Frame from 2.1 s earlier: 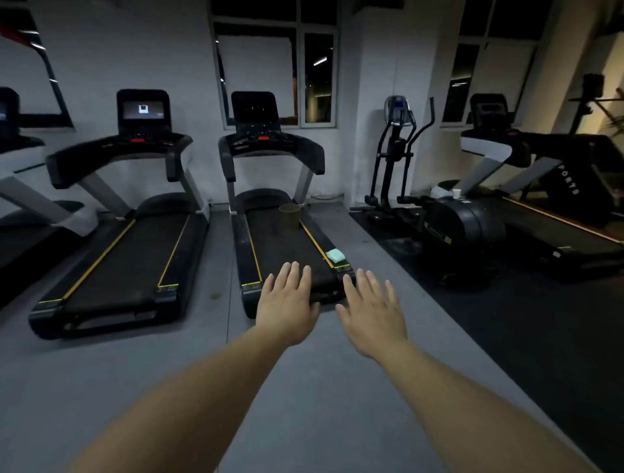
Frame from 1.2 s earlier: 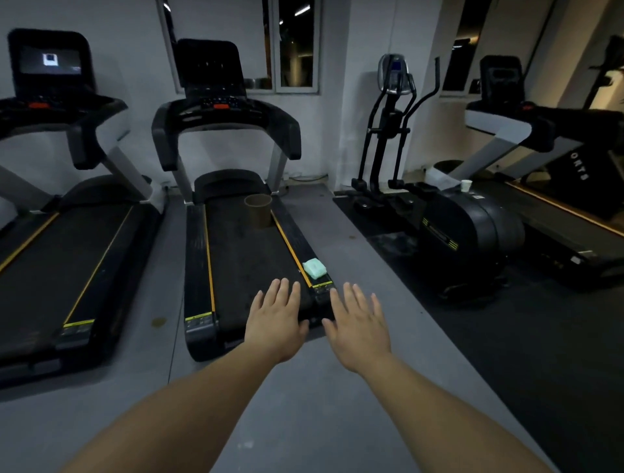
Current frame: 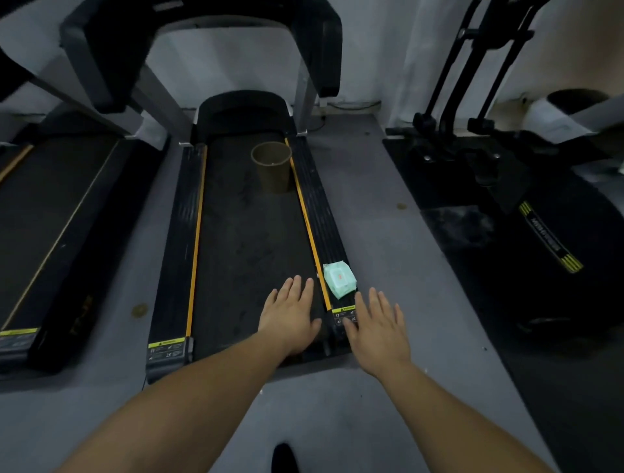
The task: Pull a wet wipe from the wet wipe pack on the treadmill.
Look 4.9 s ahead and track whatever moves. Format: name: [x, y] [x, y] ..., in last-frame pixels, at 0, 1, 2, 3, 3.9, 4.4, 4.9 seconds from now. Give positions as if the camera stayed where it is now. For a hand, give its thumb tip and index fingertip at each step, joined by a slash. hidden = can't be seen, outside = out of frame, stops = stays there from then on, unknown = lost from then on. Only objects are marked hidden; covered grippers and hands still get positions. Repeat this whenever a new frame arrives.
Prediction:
green wet wipe pack: [339, 279] [339, 279] [334, 273] [334, 271] [333, 268] stops
left hand: [320, 313]/[307, 273] [334, 279]/[327, 255] [338, 287]/[328, 264] [340, 286]/[328, 265] [341, 287]/[330, 265] stops
right hand: [348, 316]/[360, 289] [347, 272]/[354, 272] [335, 273]/[341, 272] [338, 275]/[339, 274] [341, 274]/[340, 277] stops

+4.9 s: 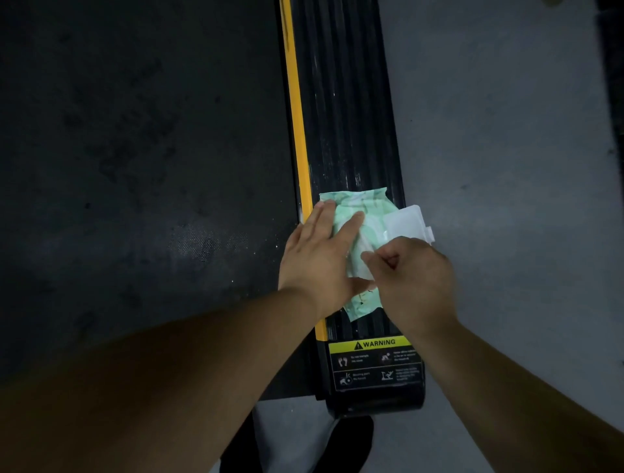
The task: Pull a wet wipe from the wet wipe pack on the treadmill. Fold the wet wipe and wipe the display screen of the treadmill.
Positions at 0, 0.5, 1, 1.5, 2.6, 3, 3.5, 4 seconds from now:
green wet wipe pack: [359, 248] [366, 251] [382, 255] hidden hidden hidden hidden hidden
white wet wipe: [365, 261] [381, 257] [433, 270] [393, 278] [352, 270] hidden hidden hidden
left hand: [375, 278]/[357, 207] [373, 279]/[358, 207] [363, 235]/[351, 212] [395, 244]/[399, 259] [334, 247]/[326, 203] unknown
right hand: [369, 249]/[375, 264] [401, 259]/[406, 277] [477, 276]/[473, 297] [425, 268]/[406, 262] [365, 267]/[365, 245] unknown

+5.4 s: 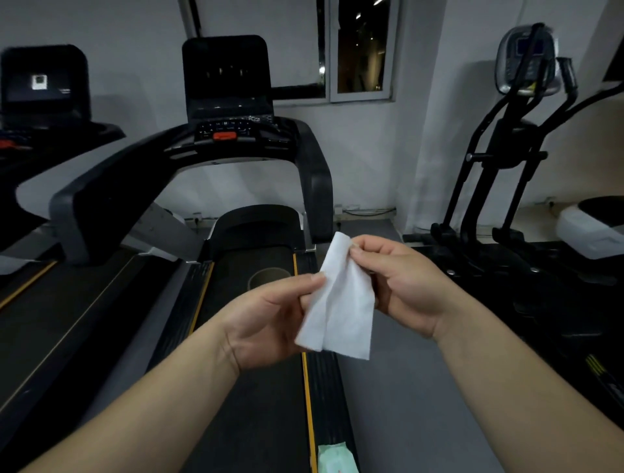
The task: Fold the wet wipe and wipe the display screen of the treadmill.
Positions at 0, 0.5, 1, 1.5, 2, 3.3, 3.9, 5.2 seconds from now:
white wet wipe: [340, 300] [332, 277] [315, 258] [326, 253] [302, 263] [144, 182] [198, 103] [173, 52]
left hand: [330, 281]/[344, 286] [318, 273]/[318, 231] [308, 246]/[307, 244] [326, 267]/[323, 257] [289, 261]/[289, 269] [90, 216]/[73, 156] [177, 108]/[162, 70] [161, 59]/[151, 31]
right hand: [350, 248]/[339, 257] [348, 255]/[344, 228] [327, 248]/[320, 251] [323, 261]/[313, 258] [314, 247]/[301, 247] [149, 182]/[152, 178] [205, 105]/[202, 100] [179, 53]/[176, 50]

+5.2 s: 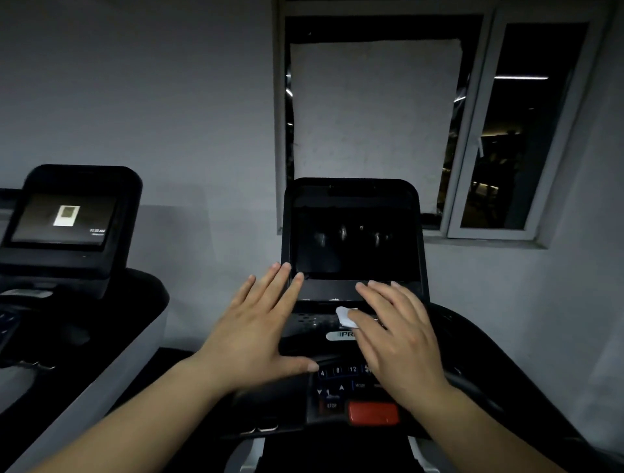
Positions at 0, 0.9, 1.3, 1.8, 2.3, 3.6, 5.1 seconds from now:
white wet wipe: [346, 316] [323, 238] [307, 230] [300, 214] [302, 267] [315, 252] [326, 219]
left hand: [322, 364]/[300, 268] [307, 255]/[298, 214] [294, 250]/[291, 215] [289, 258]/[291, 219] [292, 256]/[291, 216] [309, 261]/[304, 226] [317, 254]/[310, 220]
right hand: [361, 323]/[355, 313] [327, 238]/[325, 235] [312, 228]/[310, 227] [303, 219]/[301, 220] [305, 274]/[304, 270] [315, 265]/[316, 256] [324, 234]/[327, 224]

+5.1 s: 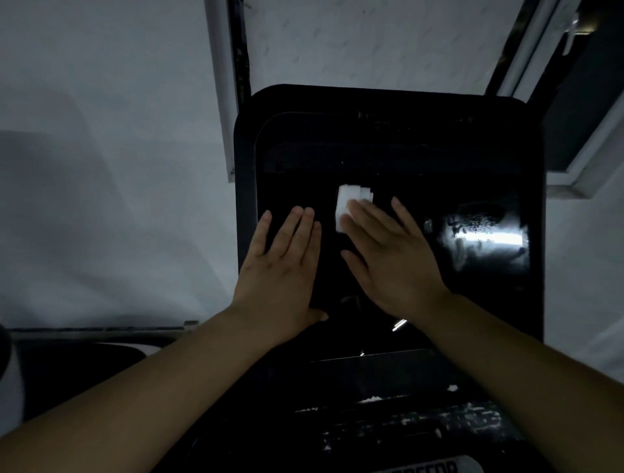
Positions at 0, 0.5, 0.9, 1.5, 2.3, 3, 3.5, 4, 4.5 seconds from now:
white wet wipe: [352, 205] [372, 292] [375, 176] [383, 309] [397, 314] [421, 188] [424, 301] [435, 184] [428, 328]
left hand: [335, 304]/[314, 212] [360, 306]/[341, 219] [357, 308]/[341, 220] [365, 307]/[346, 219] [373, 297]/[359, 212] [376, 298]/[361, 212] [408, 300]/[399, 217] stops
right hand: [349, 248]/[352, 217] [371, 333]/[371, 298] [371, 215]/[373, 184] [382, 349]/[382, 316] [400, 359]/[395, 323] [420, 225]/[418, 198] [427, 340]/[421, 309] [439, 224]/[433, 196] [444, 378]/[426, 336]

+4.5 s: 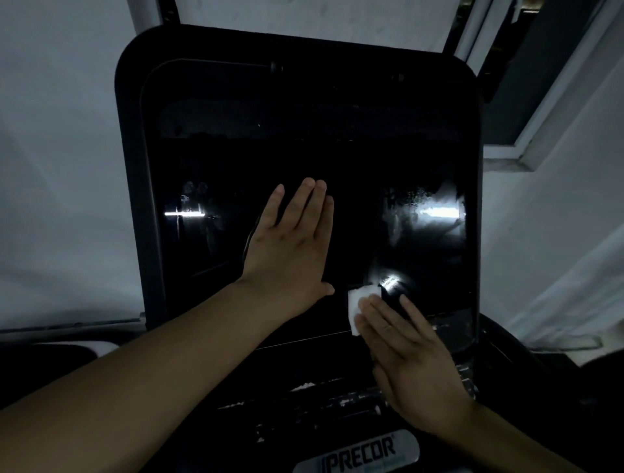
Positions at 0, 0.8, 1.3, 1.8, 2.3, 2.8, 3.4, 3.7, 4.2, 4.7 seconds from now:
white wet wipe: [364, 307] [390, 263] [395, 219] [404, 224] [416, 251] [427, 152] [431, 281] [448, 182] [459, 206] [450, 299]
left hand: [339, 281]/[325, 188] [364, 277]/[353, 182] [377, 275]/[370, 186] [378, 276]/[371, 185] [391, 272]/[390, 185] [390, 275]/[388, 185] [405, 258]/[409, 183] [408, 271]/[408, 187] [408, 273]/[408, 187] [406, 264]/[410, 186]
right hand: [377, 358]/[361, 316] [401, 314]/[388, 272] [404, 263]/[392, 228] [416, 267]/[402, 234] [427, 292]/[412, 259] [430, 191]/[423, 165] [440, 322]/[428, 289] [451, 226]/[446, 194] [468, 253]/[457, 219] [462, 348]/[446, 310]

